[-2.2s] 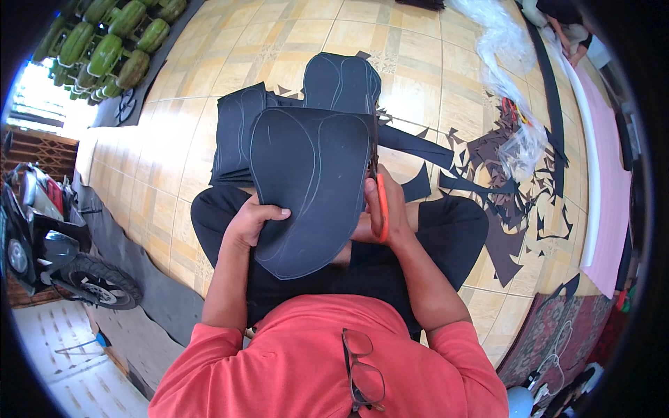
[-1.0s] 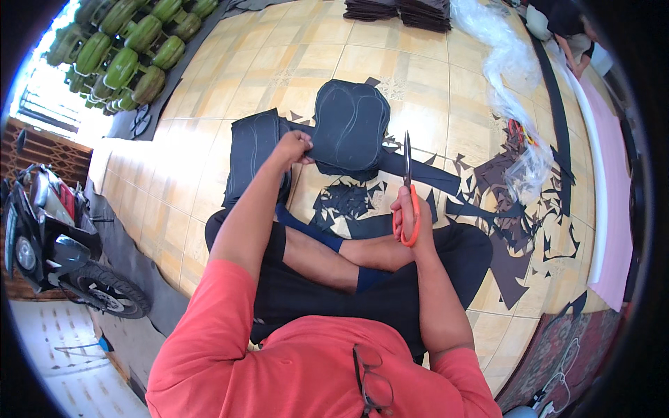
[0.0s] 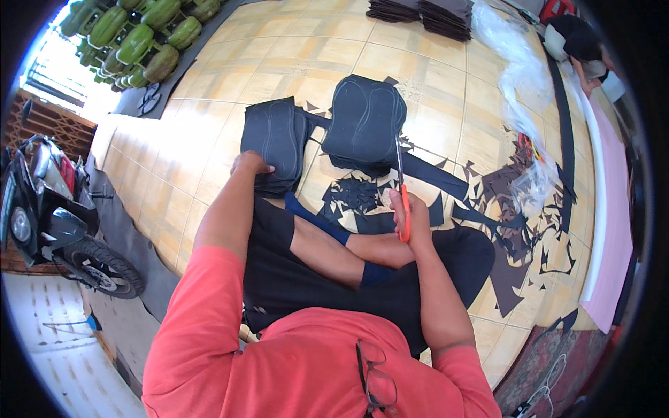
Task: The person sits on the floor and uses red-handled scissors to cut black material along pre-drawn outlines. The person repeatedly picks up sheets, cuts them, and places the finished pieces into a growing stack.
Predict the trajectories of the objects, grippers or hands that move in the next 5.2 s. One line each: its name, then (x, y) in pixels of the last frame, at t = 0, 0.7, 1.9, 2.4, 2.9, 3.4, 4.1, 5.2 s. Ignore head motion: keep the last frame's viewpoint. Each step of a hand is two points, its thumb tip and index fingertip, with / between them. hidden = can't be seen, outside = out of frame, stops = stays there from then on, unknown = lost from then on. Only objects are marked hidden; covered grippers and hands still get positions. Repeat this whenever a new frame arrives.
red-handled scissors: (402, 188) (397, 193) (392, 209) (397, 204) (407, 202) (399, 200) (417, 196) (394, 207)
black sheet with drawn outlines: (271, 139) (254, 110) (299, 141) (308, 145) (343, 208) (325, 209) (318, 207) (304, 148)
left hand: (268, 170)/(252, 161) (255, 138)/(248, 126) (296, 170)/(293, 152) (296, 172)/(292, 155) (314, 215)/(314, 192) (295, 216)/(296, 192) (277, 186)/(303, 192) (314, 184)/(304, 161)
right hand: (393, 190)/(393, 211) (386, 201)/(394, 215) (384, 214)/(387, 227) (390, 210)/(388, 224) (394, 203)/(399, 202) (391, 204)/(389, 211) (394, 208)/(388, 197) (384, 212)/(387, 220)

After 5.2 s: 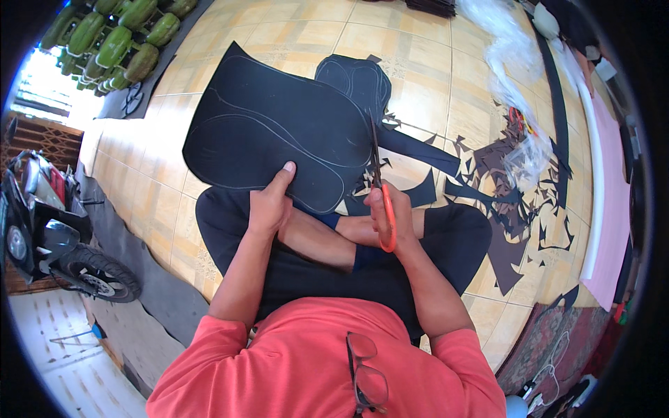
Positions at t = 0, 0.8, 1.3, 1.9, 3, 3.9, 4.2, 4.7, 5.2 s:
red-handled scissors: (379, 185) (377, 183) (378, 184) (376, 182) (378, 184) (406, 169) (402, 167) (393, 163) (388, 167)
black sheet with drawn outlines: (277, 131) (283, 129) (281, 130) (290, 136) (306, 193) (309, 155) (345, 84) (352, 87) (352, 87)
left hand: (293, 168)/(281, 145) (292, 167)/(279, 144) (292, 168)/(280, 146) (289, 171)/(284, 149) (281, 200)/(283, 182) (277, 156)/(278, 139) (308, 113)/(303, 107) (311, 117)/(299, 117) (273, 137)/(255, 138)
right hand: (370, 191)/(374, 200) (371, 191)/(365, 189) (372, 189)/(368, 195) (371, 185)/(369, 198) (371, 190)/(371, 197) (412, 166)/(392, 192) (406, 164)/(389, 189) (391, 161)/(381, 186) (376, 169)/(385, 192)

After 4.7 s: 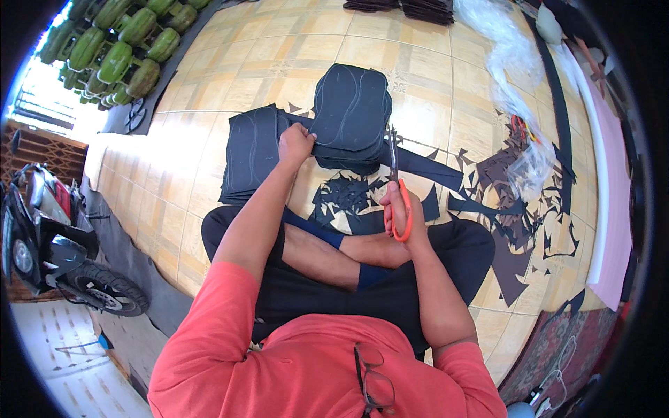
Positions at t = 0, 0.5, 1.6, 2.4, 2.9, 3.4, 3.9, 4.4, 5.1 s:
red-handled scissors: (396, 183) (391, 187) (383, 194) (386, 203) (381, 204) (392, 200) (389, 199) (391, 201) (376, 187)
black sheet with drawn outlines: (252, 149) (254, 147) (244, 157) (284, 181) (273, 176) (331, 231) (313, 226) (220, 262) (80, 328)
left hand: (315, 135)/(303, 135) (278, 155)/(260, 156) (267, 169)/(259, 150) (296, 192)/(289, 172) (279, 186)/(272, 166) (297, 226)/(298, 205) (283, 228)/(287, 207) (264, 234)/(272, 212) (323, 242)/(323, 220)
right hand: (394, 182)/(385, 206) (380, 189)/(389, 211) (374, 198)/(371, 208) (380, 211)/(376, 215) (376, 211)/(377, 226) (381, 203)/(381, 202) (382, 206)/(381, 213) (396, 205)/(387, 228) (348, 210)/(345, 194)

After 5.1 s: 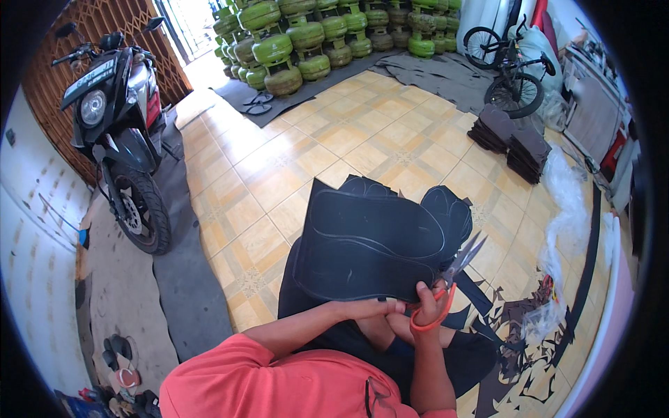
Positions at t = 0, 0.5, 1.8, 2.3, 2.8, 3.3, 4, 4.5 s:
red-handled scissors: (446, 280) (429, 279) (437, 286) (437, 288) (441, 289) (447, 290) (440, 291) (467, 288)
black sheet with drawn outlines: (366, 242) (357, 225) (385, 216) (395, 212) (407, 227) (406, 278) (388, 267) (414, 237)
left hand: (398, 299)/(397, 286) (371, 262)/(371, 262) (376, 256)/(377, 234) (377, 246)/(378, 227) (383, 242)/(382, 228) (380, 279)/(379, 263) (360, 263)/(360, 250) (397, 232)/(393, 223)
right hand: (422, 287)/(423, 275) (418, 284)/(409, 289) (427, 288)/(428, 296) (429, 292)/(426, 303) (434, 294)/(426, 299) (438, 290)/(438, 290) (435, 295)/(434, 307) (472, 287)/(449, 298)

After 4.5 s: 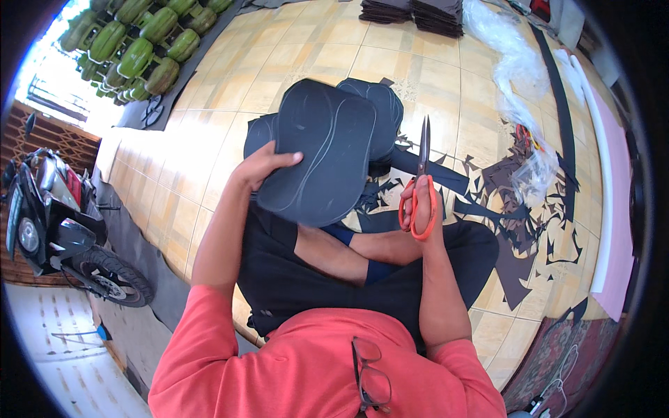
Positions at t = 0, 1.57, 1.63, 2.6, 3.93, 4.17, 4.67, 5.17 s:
red-handled scissors: (422, 178) (412, 181) (410, 180) (388, 190) (386, 198) (390, 194) (399, 191) (388, 194)
black sheet with drawn outlines: (319, 153) (370, 114) stops
black sheet with drawn outlines: (260, 134) (273, 155) (272, 155) (293, 144) (292, 151) (293, 150) (337, 202) (303, 207)
left hand: (305, 156)/(304, 146) (266, 173)/(245, 166) (259, 170)/(242, 162) (304, 184)/(294, 160) (296, 187)/(290, 165) (288, 181)/(285, 163) (301, 217)/(302, 196) (275, 218)/(279, 198)
right hand: (426, 176)/(407, 198) (406, 180)/(400, 202) (402, 179)/(397, 201) (376, 197)/(379, 200) (385, 202)/(378, 215) (386, 199)/(378, 216) (389, 194)/(389, 196) (380, 203)/(384, 210)

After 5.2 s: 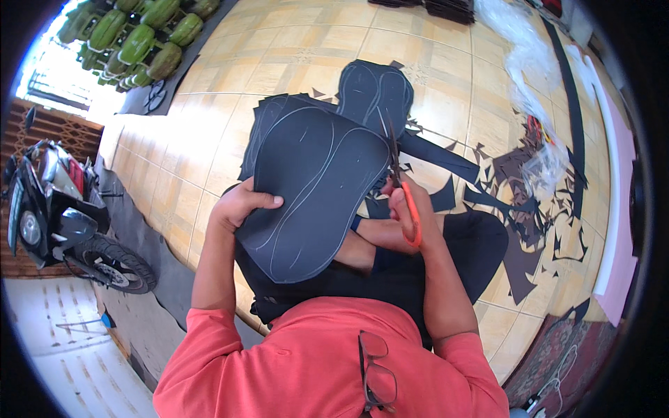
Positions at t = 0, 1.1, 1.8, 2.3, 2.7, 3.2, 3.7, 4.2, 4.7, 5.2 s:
red-handled scissors: (398, 180) (406, 175) (397, 182) (392, 183) (402, 175) (403, 177) (394, 180) (425, 164) stops
black sheet with drawn outlines: (310, 191) (302, 129) (294, 123) (299, 124) (322, 166) (339, 188) (312, 191) (330, 129) (373, 99) (369, 101)
left hand: (279, 202)/(284, 181) (332, 166)/(322, 144) (314, 164)/(305, 143) (302, 156)/(296, 139) (306, 185)/(303, 167) (312, 207)/(313, 186) (289, 206)/(291, 187) (308, 139)/(313, 131) (334, 124)/(335, 122) (289, 156)/(272, 144)
right hand: (390, 189)/(394, 196) (389, 184)/(388, 189) (388, 187)/(390, 199) (391, 187)/(384, 202) (393, 180)/(390, 187) (392, 183)/(394, 186) (389, 188)/(394, 200) (426, 164)/(409, 184) (424, 158)/(408, 178) (418, 159)/(405, 180)

